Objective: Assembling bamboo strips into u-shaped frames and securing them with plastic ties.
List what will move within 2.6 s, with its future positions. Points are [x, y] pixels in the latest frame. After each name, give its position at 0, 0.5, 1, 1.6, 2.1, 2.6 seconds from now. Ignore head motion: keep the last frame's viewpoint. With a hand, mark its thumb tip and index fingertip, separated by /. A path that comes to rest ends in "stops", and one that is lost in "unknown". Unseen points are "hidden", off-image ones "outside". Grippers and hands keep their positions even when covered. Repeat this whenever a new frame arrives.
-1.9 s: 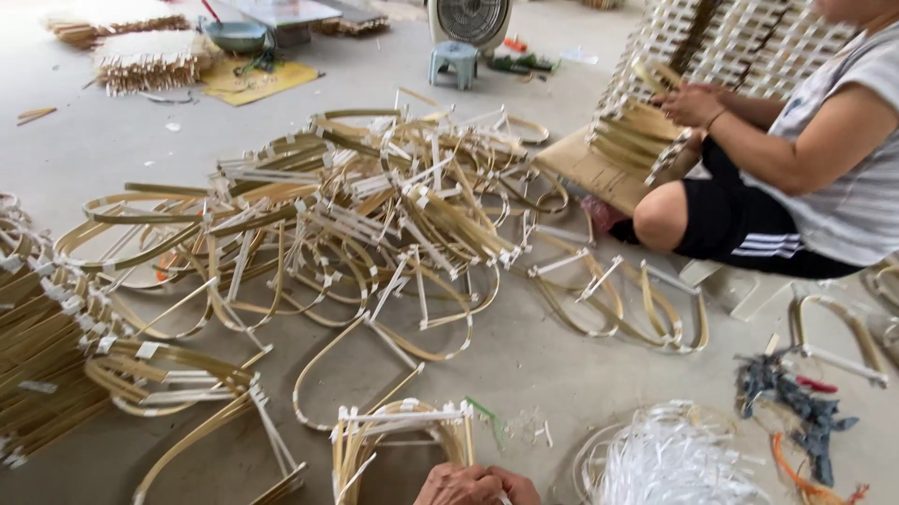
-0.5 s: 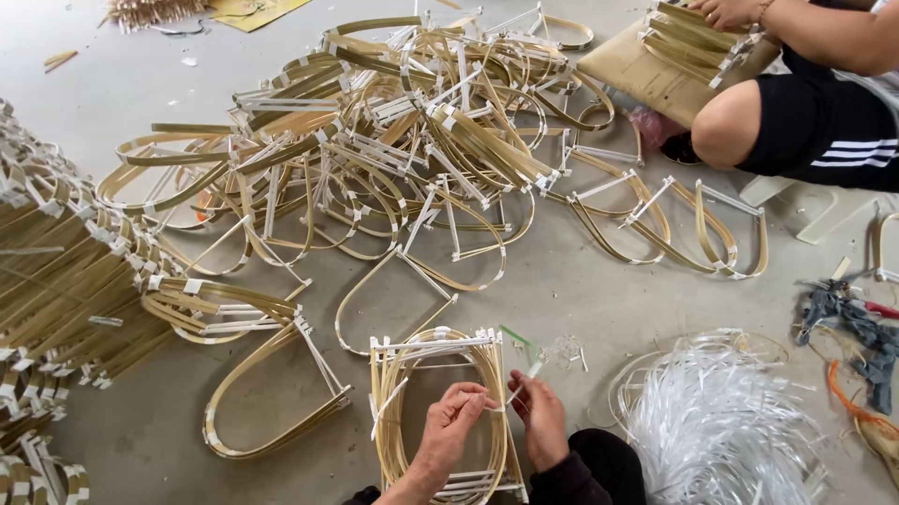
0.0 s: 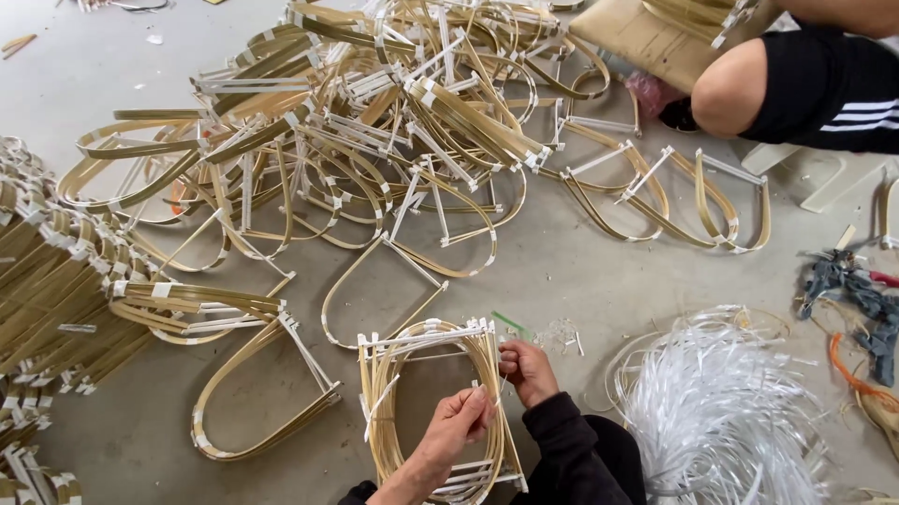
white plastic tie: [492, 379] [522, 383] [512, 394] [524, 388] [510, 385] [511, 389]
left hand: [480, 388]/[484, 420] [498, 371]/[496, 390] [524, 381]/[519, 387] [501, 388]/[495, 386] [504, 388]/[497, 390] [504, 382]/[502, 380]
right hand: [509, 341]/[509, 346] [551, 363]/[543, 364] [503, 395]/[500, 393] [515, 396]/[514, 387] [515, 383]/[508, 386] [523, 390]/[504, 382]

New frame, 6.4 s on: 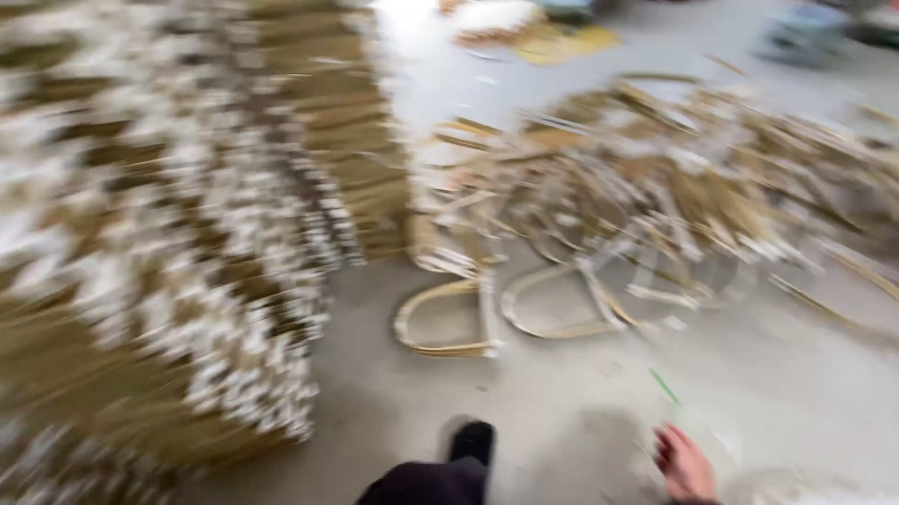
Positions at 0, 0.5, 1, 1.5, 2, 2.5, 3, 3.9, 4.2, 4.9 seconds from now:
long translucent plastic tie: hidden hidden hidden [653, 451] [547, 379] [500, 392] [530, 363] stops
long translucent plastic tie: hidden hidden hidden hidden [573, 411] [515, 422] [569, 392] [538, 359] stops
U-shaped bamboo frame: [447, 317] [447, 317] [447, 317] [447, 317] [447, 317] [456, 332] [577, 404] [561, 425] [567, 422] [569, 422]
right hand: [667, 429]/[664, 421] [704, 449]/[703, 443] outside outside [657, 436]/[658, 428] [492, 359]/[490, 351] [637, 451]/[622, 451] [608, 436]/[611, 424] [613, 437]/[613, 417] [663, 438]/[665, 420]

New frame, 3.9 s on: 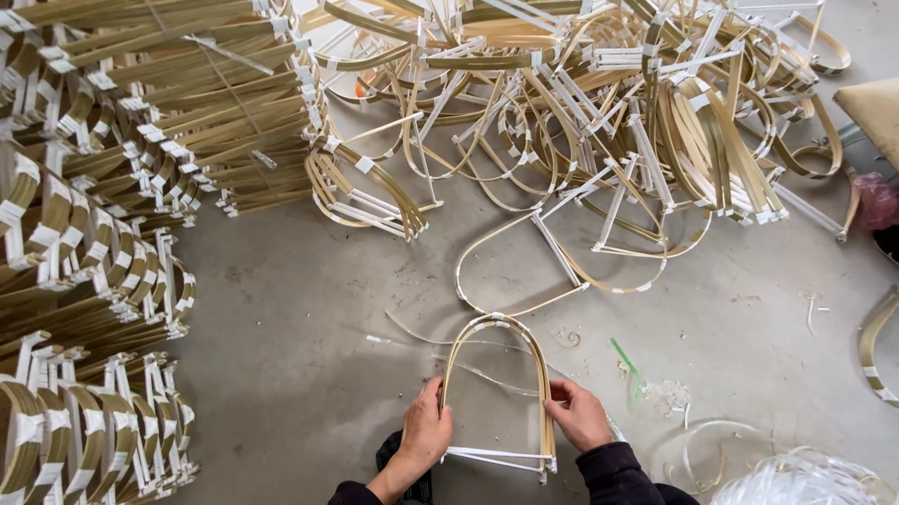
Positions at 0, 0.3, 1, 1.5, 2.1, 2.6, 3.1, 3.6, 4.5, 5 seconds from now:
U-shaped bamboo frame: hidden hidden [565, 376] [508, 405] [502, 401] [504, 406] hidden hidden hidden hidden
U-shaped bamboo frame: [520, 265] [520, 265] [520, 265] [520, 265] [515, 266] [519, 381] [500, 389] hidden hidden hidden
small bunch of bamboo frames: [364, 189] [364, 189] [364, 189] [364, 189] [364, 189] [364, 189] [403, 202] [478, 283] [356, 329] [505, 391]
left hand: [447, 409]/[442, 381] [475, 411]/[456, 370] [473, 398]/[454, 377] [418, 360]/[447, 363] [455, 387]/[448, 357] [412, 308]/[400, 294] [415, 187]/[411, 171] [506, 398]/[491, 295] [235, 368]/[254, 333] [432, 435]/[435, 405]
right hand: [547, 403]/[549, 386] [554, 408]/[553, 382] [608, 408]/[608, 385] [575, 433]/[569, 427] [539, 310]/[530, 295] [588, 385]/[574, 378] [563, 383]/[571, 358] [509, 362]/[502, 343] [582, 395]/[568, 380] [579, 400]/[577, 372]

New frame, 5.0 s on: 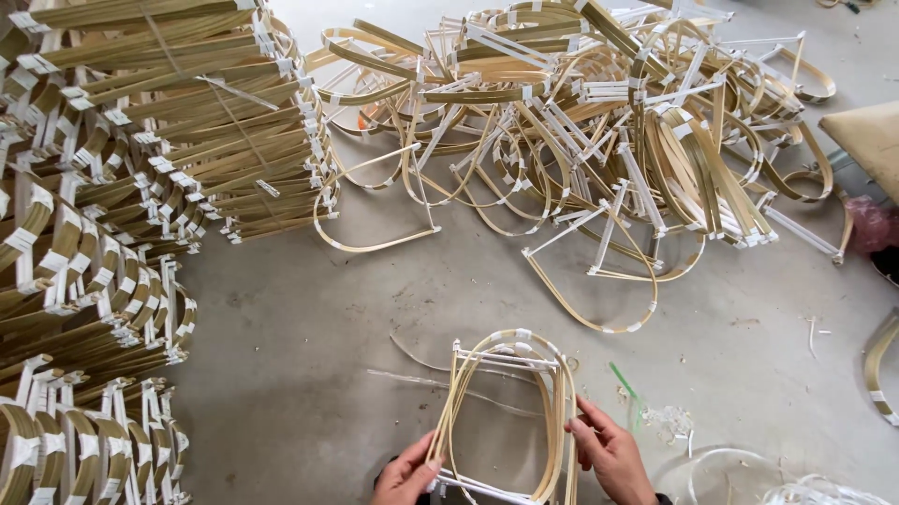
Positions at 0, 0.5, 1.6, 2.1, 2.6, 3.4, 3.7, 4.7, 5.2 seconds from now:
U-shaped bamboo frame: [593, 272] [593, 272] [586, 274] [572, 302] [557, 349] hidden hidden hidden hidden
thick bunch of bamboo frames: [707, 177] [707, 177] [707, 177] [707, 177] [707, 177] [659, 256] [681, 312] [503, 402] hidden
left hand: [431, 463]/[434, 433] [465, 426]/[447, 403] [400, 406]/[399, 398] [397, 404]/[399, 396] [403, 390]/[413, 381] [440, 408]/[437, 379] [452, 406]/[439, 372] [437, 435]/[427, 392] [434, 407]/[448, 386]
right hand: [577, 425]/[575, 397] [553, 424]/[561, 401] [565, 320]/[560, 312] [565, 353]/[566, 342] [643, 373]/[623, 365] [658, 337]/[662, 333] [707, 373]/[715, 356] [560, 434]/[566, 391] [590, 426]/[593, 413]

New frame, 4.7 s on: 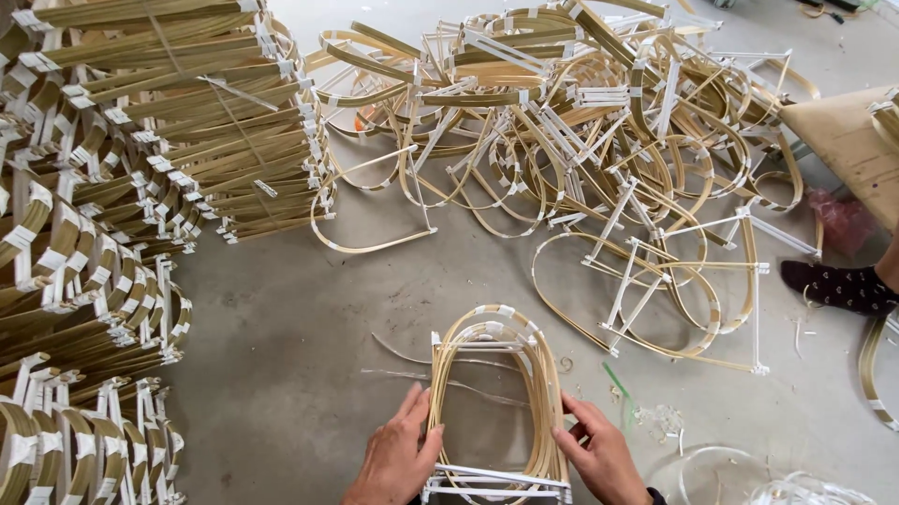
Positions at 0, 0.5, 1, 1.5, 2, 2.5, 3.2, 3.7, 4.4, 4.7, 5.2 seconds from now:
stack of bamboo frames: [496, 410] [493, 415] [493, 415] [493, 415] [493, 415] [493, 415] [493, 415] [493, 415] [507, 422] [513, 422] [511, 409]
U-shaped bamboo frame: [590, 292] [590, 292] [588, 289] [663, 317] [505, 402] [506, 403] hidden hidden hidden hidden hidden
U-shaped bamboo frame: [695, 316] [695, 316] [695, 316] [695, 316] [695, 316] [681, 325] [771, 293] [506, 414] hidden hidden hidden
U-shaped bamboo frame: hidden hidden hidden hidden hidden hidden [754, 314] [670, 442] stops
left hand: [435, 433]/[425, 390] [433, 403]/[447, 383] [441, 414]/[430, 374] [436, 410]/[424, 377] [415, 392]/[426, 375] [444, 417]/[431, 379] [438, 421]/[431, 388] [426, 400]/[432, 377] [424, 393]/[425, 384] [437, 375]/[474, 383] [424, 375]/[428, 362]
right hand: [556, 432]/[561, 390] [585, 424]/[587, 411] [574, 344]/[580, 324] [701, 371]/[691, 361] [602, 437]/[584, 428] [627, 358]/[629, 346] [872, 377]/[842, 372] [584, 361]/[568, 357] [586, 416]/[554, 415] [577, 441]/[554, 440] [672, 371]/[655, 352]

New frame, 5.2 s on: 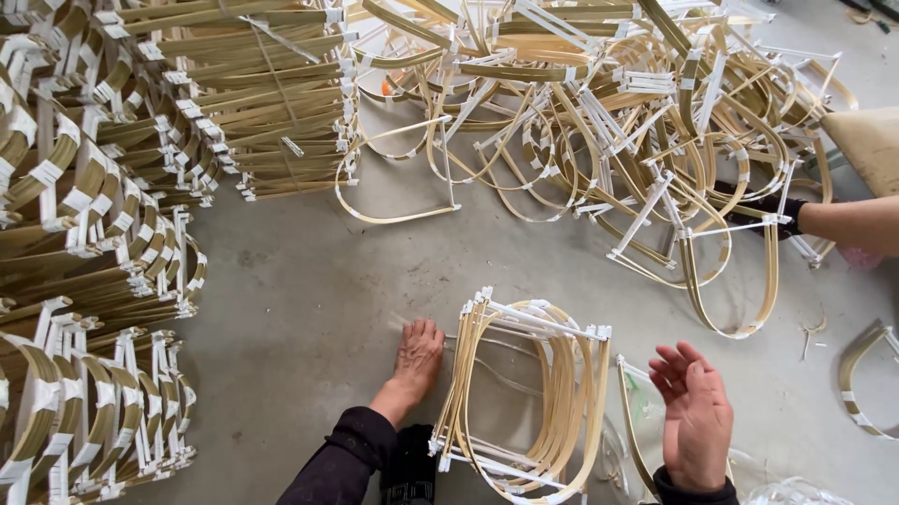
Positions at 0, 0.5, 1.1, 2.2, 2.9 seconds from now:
long translucent plastic tie: [485, 368] [414, 374] [438, 375] [525, 403] [519, 404]
left hand: [433, 349]/[437, 337] [358, 365]/[360, 363] [424, 380]/[433, 379] [482, 392]/[487, 381] [485, 398]/[497, 388]
right hand: [694, 367]/[677, 346] [496, 383]/[494, 372] [485, 391]/[483, 391] [497, 376]/[496, 368] [492, 389]/[489, 390]

